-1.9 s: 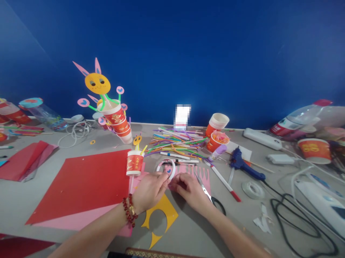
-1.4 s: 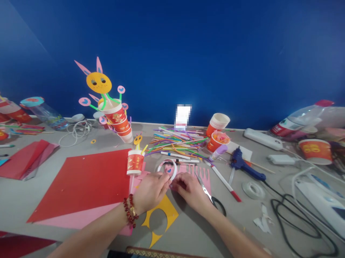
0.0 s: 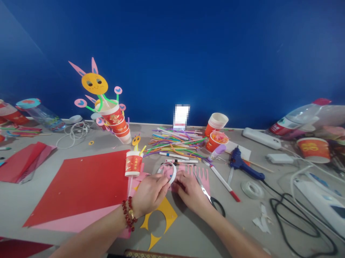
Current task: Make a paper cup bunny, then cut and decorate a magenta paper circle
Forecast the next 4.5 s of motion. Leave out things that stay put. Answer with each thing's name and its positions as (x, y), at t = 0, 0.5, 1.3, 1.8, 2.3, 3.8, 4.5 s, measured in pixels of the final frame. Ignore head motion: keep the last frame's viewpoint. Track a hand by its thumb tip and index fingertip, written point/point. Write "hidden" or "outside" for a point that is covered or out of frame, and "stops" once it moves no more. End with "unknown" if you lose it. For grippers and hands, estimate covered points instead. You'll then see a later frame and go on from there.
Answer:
white double-sided tape roll: (167, 173) (167, 173) (167, 173) (166, 173) (167, 171) (164, 152) (162, 153)
left hand: (167, 183)/(167, 190) (168, 183)/(167, 190) (167, 184)/(166, 190) (167, 183)/(166, 189) (166, 183)/(167, 191) (168, 161)/(167, 165) (177, 176)/(180, 177)
right hand: (178, 186)/(172, 186) (182, 188)/(170, 186) (182, 185)/(173, 184) (181, 190)/(172, 188) (186, 180)/(179, 174) (186, 176)/(184, 179) (185, 179)/(181, 171)

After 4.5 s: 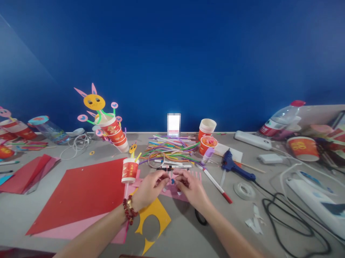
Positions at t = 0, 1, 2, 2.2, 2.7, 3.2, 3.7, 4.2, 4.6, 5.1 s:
small pink paper circle with blue heart: (172, 181) (171, 182) (170, 182) (170, 183) (170, 183) (170, 182) (169, 184) (170, 184) (170, 185) (170, 187)
left hand: (169, 179)/(171, 180) (166, 181)/(167, 183) (169, 184)/(170, 189) (168, 183)/(168, 191) (167, 184)/(166, 192) (165, 185)/(167, 189) (166, 186)/(168, 191) (166, 188)/(170, 191) (166, 188)/(169, 192) (166, 189)/(168, 193)
right hand: (176, 182)/(173, 174) (173, 182)/(175, 185) (172, 180)/(174, 187) (171, 183)/(173, 188) (172, 181)/(174, 183) (175, 184)/(173, 184) (173, 186)/(169, 188) (173, 187)/(170, 191) (173, 187)/(170, 192) (174, 187)/(173, 193)

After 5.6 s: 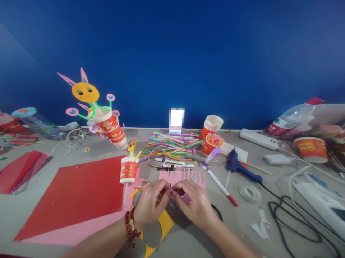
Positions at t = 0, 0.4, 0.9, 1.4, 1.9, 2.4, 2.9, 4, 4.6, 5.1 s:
right hand: (177, 191)/(175, 194) (177, 191)/(174, 196) (180, 188)/(180, 192) (189, 177)/(187, 180) (179, 189)/(178, 187) (175, 192)/(174, 189) (177, 194)/(172, 195) (177, 185)/(180, 189) (175, 187)/(180, 191) (174, 189)/(178, 192)

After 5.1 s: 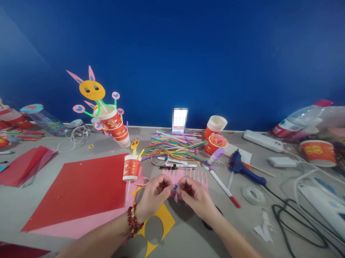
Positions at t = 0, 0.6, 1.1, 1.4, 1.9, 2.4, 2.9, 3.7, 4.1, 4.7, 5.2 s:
paper cup bunny with yellow arms: (132, 167) (132, 167) (132, 166) (135, 166) (167, 179) (169, 185) (172, 191) (173, 192) (173, 193) stops
small pink paper circle with blue heart: (176, 187) (178, 188) (180, 186) (183, 183) (202, 179) (205, 171) (201, 170) (201, 171) (202, 172) stops
left hand: (174, 185)/(171, 189) (169, 181)/(170, 183) (131, 165)/(124, 155) (138, 167)/(127, 152) (174, 186)/(162, 164) unknown
right hand: (177, 188)/(180, 191) (179, 185)/(183, 190) (182, 183)/(184, 188) (186, 181)/(187, 186) (209, 179)/(207, 184) (210, 172)/(210, 180) (206, 173)/(206, 180) (204, 174)/(206, 182) (204, 174)/(205, 179) (202, 174)/(202, 179) (202, 176)/(201, 179)

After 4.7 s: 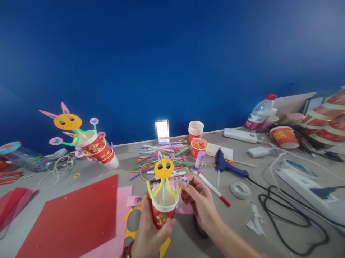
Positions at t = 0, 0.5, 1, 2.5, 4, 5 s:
paper cup bunny with yellow arms: (164, 209) (163, 209) (162, 208) (163, 212) (155, 203) (125, 202)
small pink paper circle with blue heart: (185, 181) (184, 181) (183, 180) (187, 184) (175, 175) (147, 176)
small pink paper circle with tape backing: (178, 204) (178, 204) (178, 204) (178, 204) (178, 204) (167, 207)
left hand: (168, 215)/(155, 191) (168, 214)/(156, 191) (168, 213)/(155, 189) (168, 219)/(154, 192) (160, 207)/(147, 184) (128, 198)/(122, 183)
right hand: (182, 181)/(185, 186) (181, 183)/(183, 186) (181, 183)/(181, 186) (183, 184)/(186, 190) (185, 179)/(180, 179) (165, 207)/(162, 209)

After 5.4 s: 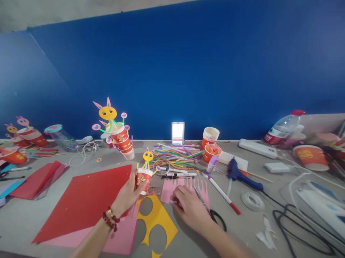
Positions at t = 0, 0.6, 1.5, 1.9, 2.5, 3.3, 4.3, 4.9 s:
paper cup bunny with yellow arms: (142, 181) (141, 174) stops
small pink paper circle with blue heart: (157, 166) (151, 161) stops
small pink paper circle with tape backing: (173, 201) (175, 195) (172, 193) (172, 195) stops
right hand: (177, 202)/(174, 203) (174, 196)/(175, 194) (177, 195)/(176, 197) (176, 197)/(174, 201) (176, 197)/(174, 202) (177, 198)/(174, 204) (177, 199)/(175, 206) (177, 200)/(176, 206)

